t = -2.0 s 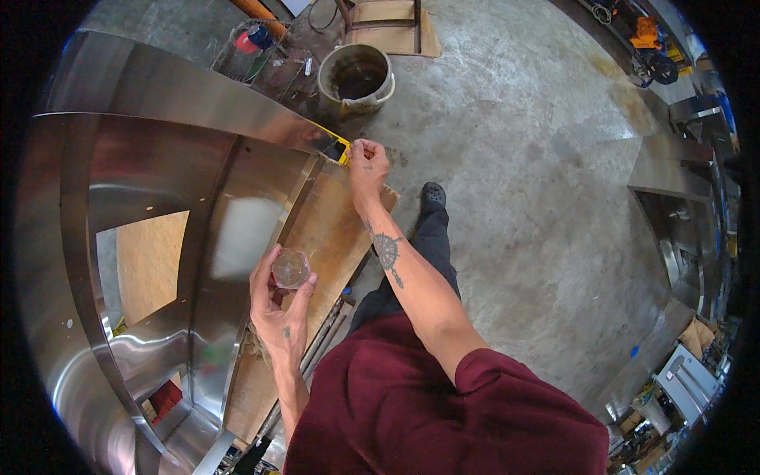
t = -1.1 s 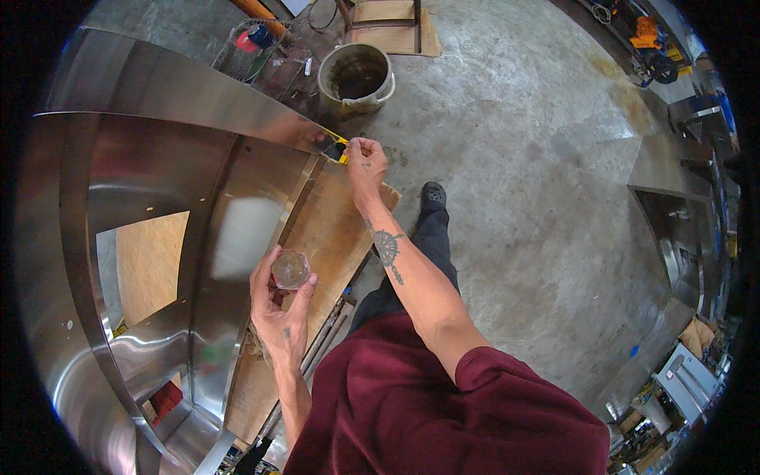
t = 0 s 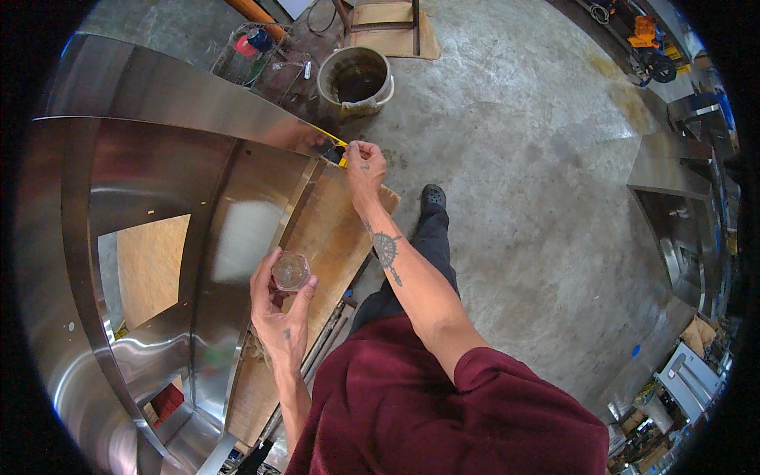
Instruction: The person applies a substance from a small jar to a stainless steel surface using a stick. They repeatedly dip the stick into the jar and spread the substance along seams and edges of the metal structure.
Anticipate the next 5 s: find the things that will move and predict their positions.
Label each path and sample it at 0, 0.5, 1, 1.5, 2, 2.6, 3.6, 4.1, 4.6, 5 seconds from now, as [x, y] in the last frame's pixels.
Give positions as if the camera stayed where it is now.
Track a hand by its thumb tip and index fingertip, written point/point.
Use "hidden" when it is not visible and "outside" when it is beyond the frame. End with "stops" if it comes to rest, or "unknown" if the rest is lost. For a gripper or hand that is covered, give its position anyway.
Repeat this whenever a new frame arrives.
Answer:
thin yellow stick: [340, 144] [346, 190] [295, 261] [323, 192] [342, 153] [337, 149] [336, 149] [337, 149] [341, 166] [300, 249]
right hand: [354, 141]/[353, 144] [360, 189]/[360, 189] [308, 268]/[306, 256] [337, 223]/[340, 217] [356, 148]/[357, 150] [353, 146]/[353, 150] [350, 146]/[351, 148] [351, 146]/[352, 149] [354, 166]/[355, 168] [314, 251]/[317, 240]

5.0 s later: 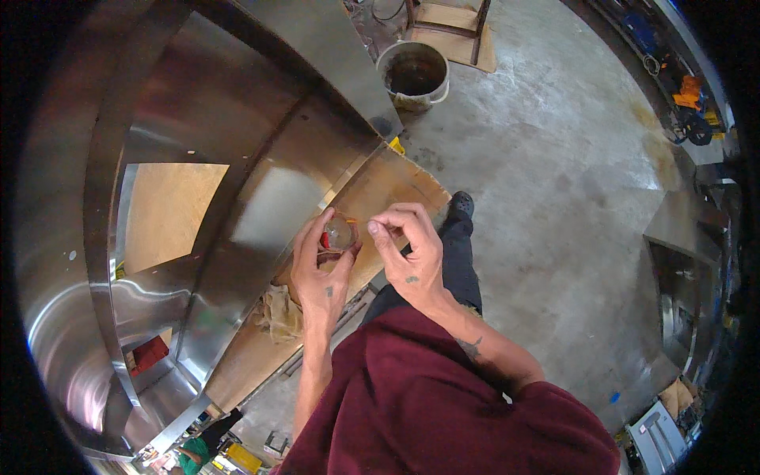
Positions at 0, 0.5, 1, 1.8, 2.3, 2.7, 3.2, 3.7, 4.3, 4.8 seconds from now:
small clear jar: [337, 235] [337, 236] [334, 242] [337, 244] [335, 245] [334, 244] [336, 237] [342, 238] [361, 235] [361, 212]
thin yellow stick: [357, 222] [359, 221] [389, 146] [387, 143] [386, 143] [386, 143] [383, 204] [354, 227] [383, 226] [406, 154]
left hand: [348, 249]/[327, 213] [348, 250]/[327, 215] [350, 252]/[323, 219] [352, 255]/[326, 222] [350, 256]/[324, 223] [349, 254]/[323, 222] [350, 249]/[324, 215] [353, 249]/[333, 214] [373, 245]/[349, 212] [371, 222]/[353, 197]
right hand: [372, 227]/[377, 217] [373, 223]/[378, 214] [409, 145]/[406, 148] [405, 139]/[402, 142] [404, 138]/[402, 141] [405, 139]/[404, 141] [399, 207]/[400, 206] [368, 237]/[373, 227] [396, 234]/[403, 222] [416, 164]/[418, 164]

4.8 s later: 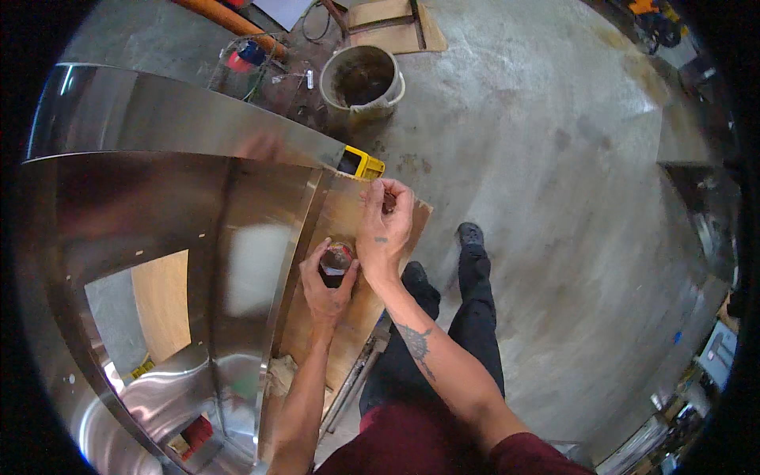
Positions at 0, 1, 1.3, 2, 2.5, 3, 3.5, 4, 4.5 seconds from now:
small clear jar: [336, 259] [323, 274] [323, 274] [324, 274] [328, 272] [337, 267] stops
thin yellow stick: [359, 178] [336, 170] [335, 169] [334, 171] [340, 193] [340, 270] [338, 265] [344, 179] [336, 172]
right hand: [373, 186]/[378, 184] [348, 175]/[353, 175] [347, 174]/[351, 175] [347, 175]/[351, 175] [352, 199]/[358, 195] [351, 281]/[354, 270] [351, 277]/[351, 269] [357, 184]/[362, 181] [350, 175]/[357, 172]

